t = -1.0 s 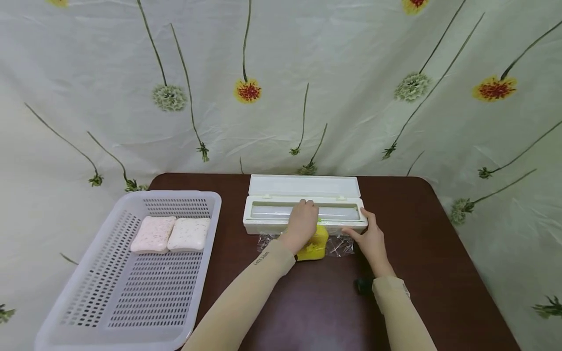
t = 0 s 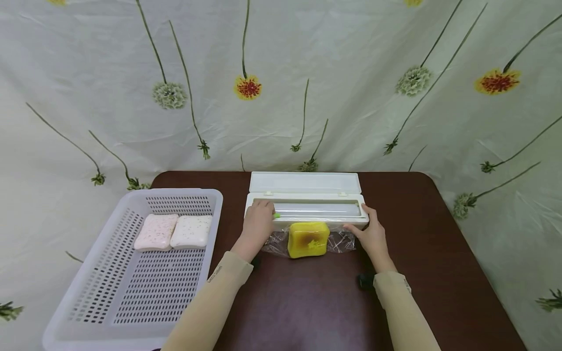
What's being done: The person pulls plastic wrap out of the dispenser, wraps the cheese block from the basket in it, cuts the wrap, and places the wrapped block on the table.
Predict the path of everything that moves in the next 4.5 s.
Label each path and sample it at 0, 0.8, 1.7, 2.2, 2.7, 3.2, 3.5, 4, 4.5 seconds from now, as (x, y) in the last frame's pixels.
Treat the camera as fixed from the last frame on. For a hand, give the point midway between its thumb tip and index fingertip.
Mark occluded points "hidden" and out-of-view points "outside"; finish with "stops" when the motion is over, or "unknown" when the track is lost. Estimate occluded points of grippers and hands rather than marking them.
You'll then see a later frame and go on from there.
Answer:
green cutter slider: (276, 215) (260, 214) (248, 214) stops
left hand: (262, 217) (248, 214) (232, 214) (250, 227) (252, 228) (258, 233) stops
right hand: (343, 215) (343, 214) (343, 213) (343, 219) (340, 225) (335, 227) stops

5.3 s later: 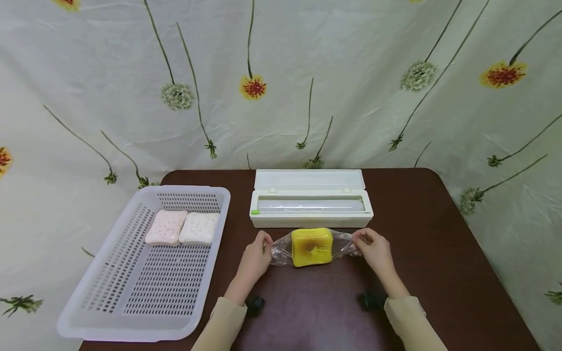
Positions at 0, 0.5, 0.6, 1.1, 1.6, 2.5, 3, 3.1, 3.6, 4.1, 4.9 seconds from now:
yellow cheese block in plastic wrap: (312, 248) (313, 265) stops
left hand: (260, 243) (260, 263) (260, 263) (259, 263) (258, 260) (265, 260) (268, 260) (268, 260) (268, 258) (269, 256) (274, 253)
right hand: (341, 237) (343, 255) (344, 257) (343, 261) (343, 260) (341, 259) (335, 252) (334, 250) (321, 253) (309, 259) (303, 276)

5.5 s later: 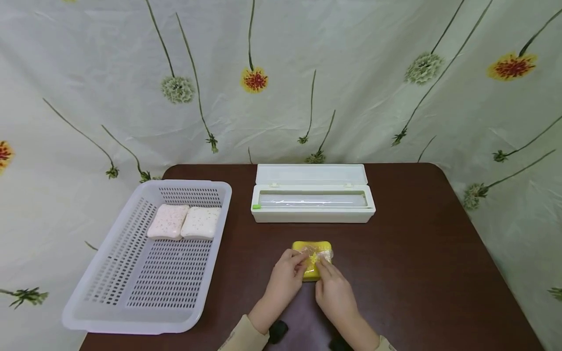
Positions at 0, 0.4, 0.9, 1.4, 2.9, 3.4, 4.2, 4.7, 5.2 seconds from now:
yellow cheese block in plastic wrap: (312, 260) (312, 260) (313, 260) (313, 258) (317, 261) (320, 260) (376, 243) (406, 235) (411, 229)
left hand: (295, 260) (298, 263) (279, 257) (290, 261) (288, 243) (298, 256) (290, 252) (282, 252) (282, 256)
right hand: (309, 270) (309, 272) (326, 264) (316, 266) (316, 257) (319, 256) (373, 242) (406, 235) (410, 227)

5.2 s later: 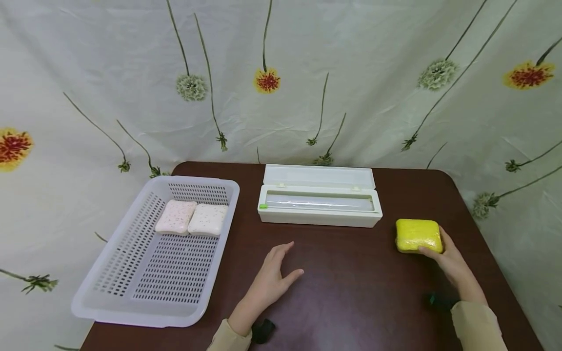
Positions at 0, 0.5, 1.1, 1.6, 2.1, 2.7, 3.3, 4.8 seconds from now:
left hand: (287, 256) (288, 258) (287, 255) (292, 249) (288, 237) (266, 204) (265, 204) (265, 200)
right hand: (418, 234) (420, 235) (400, 238) (334, 250) (329, 241) (350, 213) (352, 206) (358, 198)

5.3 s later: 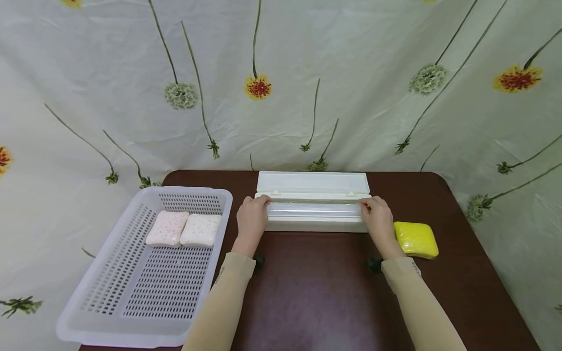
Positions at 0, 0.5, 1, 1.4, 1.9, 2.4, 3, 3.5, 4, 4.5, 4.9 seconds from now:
clear plastic wrap sheet: (315, 207) (317, 201) (316, 191) (318, 186) (323, 173) (324, 166) (325, 181) (332, 206) (331, 247) (330, 275) (329, 287)
left hand: (259, 201) (259, 195) (255, 179) (251, 167) (246, 147) (237, 135) (235, 151) (239, 189) (242, 271) (245, 327) outside
right hand: (350, 203) (354, 196) (365, 180) (376, 167) (394, 148) (412, 138) (420, 156) (433, 199) (434, 262) (416, 308) (395, 329)

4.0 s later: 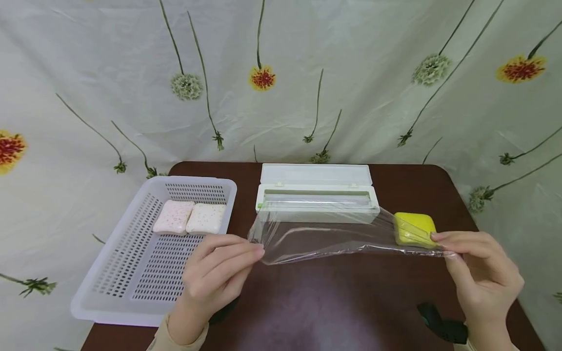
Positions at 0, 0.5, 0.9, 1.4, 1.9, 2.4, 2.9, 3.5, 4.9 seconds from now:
clear plastic wrap sheet: (332, 231) (331, 259) (331, 271) (324, 275) (321, 271) stops
left hand: (248, 251) (250, 304) (266, 331) (265, 336) (262, 331) (262, 327) (265, 330) (261, 324) (211, 255)
right hand: (431, 246) (414, 290) (393, 312) (376, 329) (366, 326) (363, 322) (359, 318) (354, 319) (356, 322)

